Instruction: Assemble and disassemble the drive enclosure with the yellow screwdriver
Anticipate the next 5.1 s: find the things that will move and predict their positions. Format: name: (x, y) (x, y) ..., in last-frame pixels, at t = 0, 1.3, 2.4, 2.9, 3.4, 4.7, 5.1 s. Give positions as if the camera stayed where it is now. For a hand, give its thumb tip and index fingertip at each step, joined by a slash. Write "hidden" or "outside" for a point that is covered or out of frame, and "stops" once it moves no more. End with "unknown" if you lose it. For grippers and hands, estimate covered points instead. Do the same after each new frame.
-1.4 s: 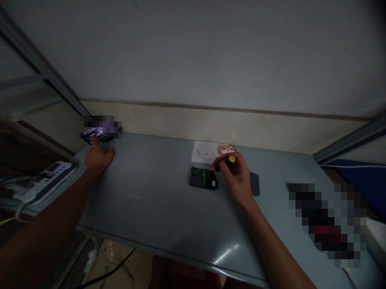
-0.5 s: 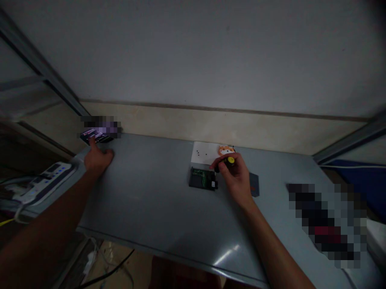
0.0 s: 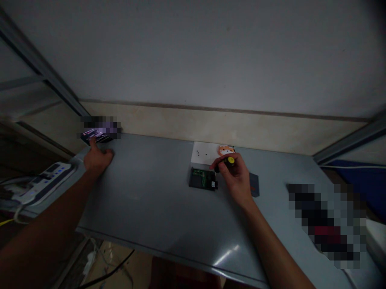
left hand: (111, 150)/(93, 140) (108, 150)/(89, 138) (83, 138)/(77, 134) (85, 136)/(80, 133) (85, 135)/(77, 132) (113, 135)/(113, 126) (113, 135)/(112, 126)

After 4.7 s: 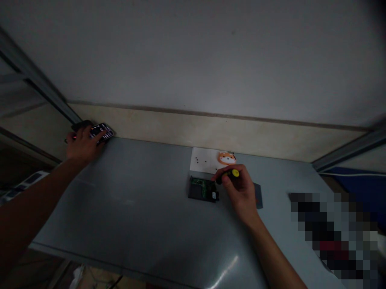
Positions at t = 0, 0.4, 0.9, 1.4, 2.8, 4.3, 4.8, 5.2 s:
smartphone with lit screen: (92, 135) (92, 134) (92, 135) (92, 135) (78, 142) (85, 140) stops
left hand: (105, 140)/(105, 131) (105, 141)/(104, 130) (104, 141)/(104, 131) (103, 142)/(99, 129) (90, 150)/(83, 137) (89, 146)/(79, 132) (88, 147)/(80, 133) (87, 148)/(82, 137)

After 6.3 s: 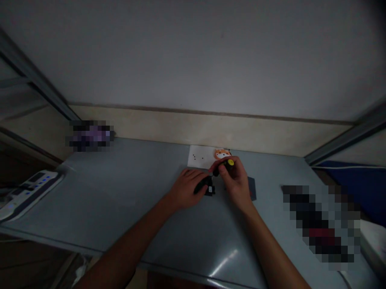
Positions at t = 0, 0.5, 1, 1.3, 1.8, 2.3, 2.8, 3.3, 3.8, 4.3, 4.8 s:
black screwdriver with yellow cap: (223, 166) (221, 167) (223, 166) (222, 168) (229, 166) stops
left hand: (207, 185)/(212, 175) (205, 184)/(207, 182) (204, 184)/(205, 185) (202, 185)/(205, 183) (205, 184)/(206, 182) (205, 182)/(204, 181) (205, 182)/(204, 181) (205, 183)/(205, 181) (206, 184)/(205, 183) (207, 184)/(206, 183) (210, 196)/(211, 177)
right hand: (219, 165)/(220, 164) (218, 165)/(217, 162) (224, 162)/(220, 161) (221, 164)/(219, 162) (233, 160)/(229, 158) (235, 159)/(231, 158) (236, 159)/(232, 158) (235, 161)/(231, 159) stops

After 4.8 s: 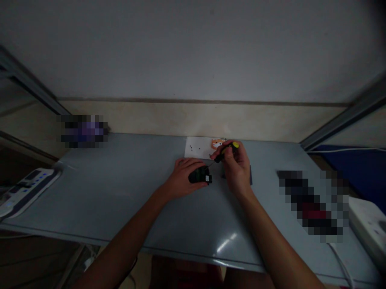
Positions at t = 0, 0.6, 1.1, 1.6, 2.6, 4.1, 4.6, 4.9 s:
black screwdriver with yellow cap: (225, 153) (221, 154) (219, 154) (216, 158) (231, 158) (223, 158) (216, 156) (218, 153)
left hand: (207, 184)/(207, 166) (206, 184)/(208, 169) (206, 184)/(207, 168) (205, 184)/(208, 167) (205, 184)/(205, 169) (205, 184)/(205, 172) (205, 184)/(203, 176) (205, 185)/(202, 176)
right hand: (226, 147)/(223, 145) (219, 150)/(218, 149) (217, 151)/(216, 150) (209, 155)/(215, 155) (227, 144)/(226, 151) (226, 148)/(217, 156) (222, 144)/(214, 151) (214, 141)/(218, 148)

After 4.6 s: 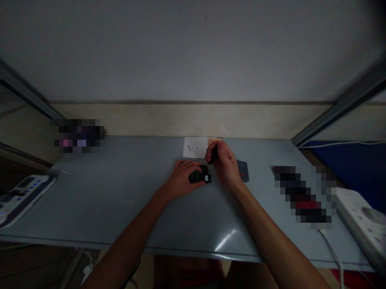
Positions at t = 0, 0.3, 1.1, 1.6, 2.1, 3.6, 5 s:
black screwdriver with yellow cap: (214, 154) (216, 152) (218, 152) (222, 151) stops
right hand: (220, 143)/(212, 150) (212, 140)/(216, 147) (225, 140)/(212, 148) (230, 137)/(221, 148) (224, 140)/(221, 148) (229, 136)/(216, 142) (223, 139)/(220, 148)

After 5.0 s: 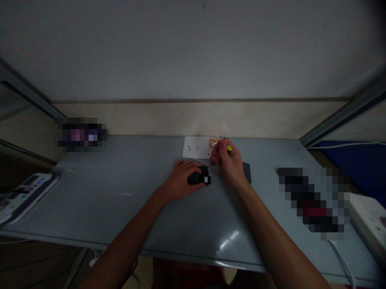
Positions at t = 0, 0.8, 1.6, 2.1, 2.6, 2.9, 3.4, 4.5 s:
black screwdriver with yellow cap: (223, 154) (219, 155) (220, 154) (223, 156) (214, 157) (220, 156) stops
right hand: (222, 141)/(220, 150) (219, 144)/(221, 150) (231, 138)/(221, 145) (222, 141)/(225, 150) (219, 144)/(214, 148) (218, 143)/(220, 151) (218, 145)/(216, 151) (214, 145)/(215, 150)

